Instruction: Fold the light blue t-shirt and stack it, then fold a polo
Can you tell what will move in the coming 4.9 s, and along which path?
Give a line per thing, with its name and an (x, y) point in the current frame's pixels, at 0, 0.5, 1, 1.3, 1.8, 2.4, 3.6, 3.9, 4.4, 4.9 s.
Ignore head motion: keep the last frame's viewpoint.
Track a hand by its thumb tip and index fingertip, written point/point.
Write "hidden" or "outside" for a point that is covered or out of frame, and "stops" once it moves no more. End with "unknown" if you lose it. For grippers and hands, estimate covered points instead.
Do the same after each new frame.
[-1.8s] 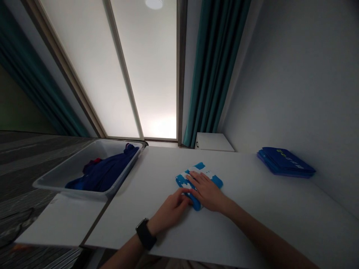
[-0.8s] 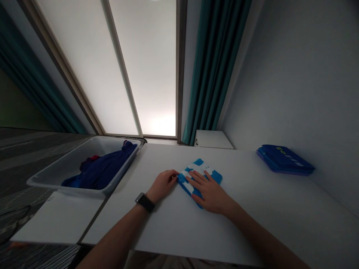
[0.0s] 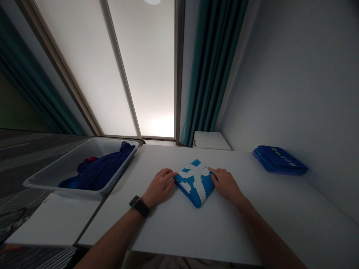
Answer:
light blue t-shirt with white print: (196, 182) (191, 185) (188, 184) (183, 181) (173, 175) stops
left hand: (174, 180)/(179, 176) (187, 181)/(187, 167) (198, 190)/(195, 174) (182, 185)/(190, 176) (189, 184)/(187, 168) (178, 188)/(183, 178) (191, 213)/(189, 196) (191, 214)/(189, 196) (189, 214)/(189, 196) (160, 196)/(164, 192)
right hand: (212, 174)/(208, 168) (206, 175)/(199, 168) (199, 177)/(194, 167) (203, 177)/(195, 171) (197, 186)/(188, 174) (189, 191)/(183, 182) (183, 185)/(179, 180) (186, 185)/(181, 178) (185, 185)/(182, 178) (184, 186)/(182, 181)

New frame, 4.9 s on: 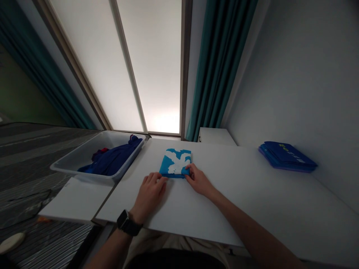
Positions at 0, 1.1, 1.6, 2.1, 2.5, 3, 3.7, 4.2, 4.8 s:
light blue t-shirt with white print: (176, 164) (177, 163) (177, 163) (177, 163) (176, 163) (176, 163) (178, 165) (193, 171) (195, 174)
left hand: (164, 183)/(168, 180) (165, 176)/(166, 177) (163, 177)/(165, 179) (184, 165)/(184, 155) (190, 166)/(188, 155) (171, 150)/(173, 146) (167, 154)/(168, 153) (173, 185)/(175, 183) (192, 179)/(194, 166)
right hand: (187, 176)/(186, 172) (190, 176)/(186, 172) (190, 179)/(184, 176) (196, 172)/(190, 164) (197, 172)/(190, 165) (197, 172)/(190, 165) (192, 177)/(186, 170) (208, 163)/(202, 159) (204, 164)/(201, 160)

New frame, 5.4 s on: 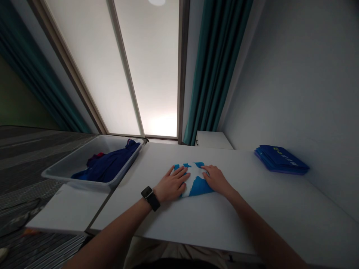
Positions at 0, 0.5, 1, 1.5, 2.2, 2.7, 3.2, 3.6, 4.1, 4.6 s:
light blue t-shirt with white print: (192, 179) (183, 176) (181, 175) stops
left hand: (186, 183)/(192, 174) (182, 175)/(186, 171) (173, 195)/(174, 191) (172, 189)/(171, 192) (169, 193)/(174, 186) (171, 195)/(176, 194) (175, 193)/(176, 195) (176, 193)/(179, 192) (174, 195)/(176, 190) (172, 189)/(176, 182)
right hand: (204, 172)/(201, 167) (198, 192)/(191, 191) (186, 191)/(178, 191) (180, 190)/(179, 192) (180, 190)/(180, 193) (183, 192)/(181, 193) (192, 190)/(188, 190) (195, 190)/(192, 191) (198, 191)/(194, 186) (201, 183)/(195, 179)

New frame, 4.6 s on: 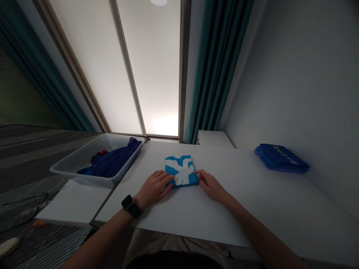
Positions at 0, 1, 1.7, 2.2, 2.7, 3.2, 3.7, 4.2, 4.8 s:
light blue t-shirt with white print: (181, 170) (181, 171) (181, 171) (181, 170) (181, 171) (181, 171) (181, 171) (192, 177) (200, 177)
left hand: (172, 184)/(176, 178) (169, 166)/(168, 158) (169, 166)/(169, 158) (170, 167)/(171, 159) (170, 168)/(171, 160) (180, 168)/(182, 159) (168, 162)/(173, 159) (177, 188)/(179, 179) (187, 169)/(190, 164)
right hand: (200, 180)/(194, 176) (185, 154)/(185, 158) (184, 153)/(184, 158) (185, 153)/(186, 156) (185, 154)/(186, 158) (182, 164)/(181, 158) (180, 166)/(180, 158) (199, 167)/(197, 161) (192, 177)/(192, 166)

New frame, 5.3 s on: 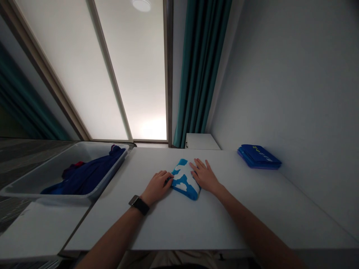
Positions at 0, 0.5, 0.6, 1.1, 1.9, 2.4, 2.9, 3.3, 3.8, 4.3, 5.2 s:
left hand: (172, 179)/(174, 180) (172, 178)/(175, 179) (173, 177)/(178, 173) (193, 187)/(193, 175) (199, 184)/(197, 169) (172, 169)/(174, 160) (183, 185)/(182, 167) (159, 159)/(161, 163) (183, 179)/(184, 180) (180, 177)/(182, 181) (191, 162)/(190, 161)
right hand: (192, 172)/(189, 164) (199, 172)/(198, 165) (196, 174)/(196, 166) (194, 178)/(194, 167) (197, 173)/(191, 165) (201, 170)/(200, 163) (194, 179)/(194, 167) (217, 165)/(214, 161) (200, 172)/(200, 164) (194, 164)/(198, 168) (192, 163)/(192, 165)

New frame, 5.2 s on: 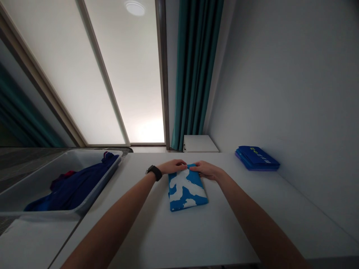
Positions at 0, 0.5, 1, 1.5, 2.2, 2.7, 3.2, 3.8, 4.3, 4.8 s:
light blue t-shirt with white print: (186, 187) (197, 181) (227, 181) (244, 183) (251, 170) (250, 171) (254, 169) stops
left hand: (187, 167)/(186, 166) (189, 165)/(189, 167) (219, 167)/(215, 166) (238, 167)/(235, 166) (239, 155)/(238, 154) (240, 155)/(239, 155) (243, 153)/(244, 153) (241, 155)/(245, 153) (268, 196)/(281, 181) (257, 196)/(278, 186)
right hand: (188, 168)/(188, 170) (198, 164)/(196, 165) (228, 165)/(226, 165) (251, 170)/(247, 172) (253, 152)/(255, 157) (268, 178)/(272, 180) (287, 177)/(288, 173) (297, 197)/(296, 189) (280, 196)/(285, 181) (286, 200)/(294, 189)

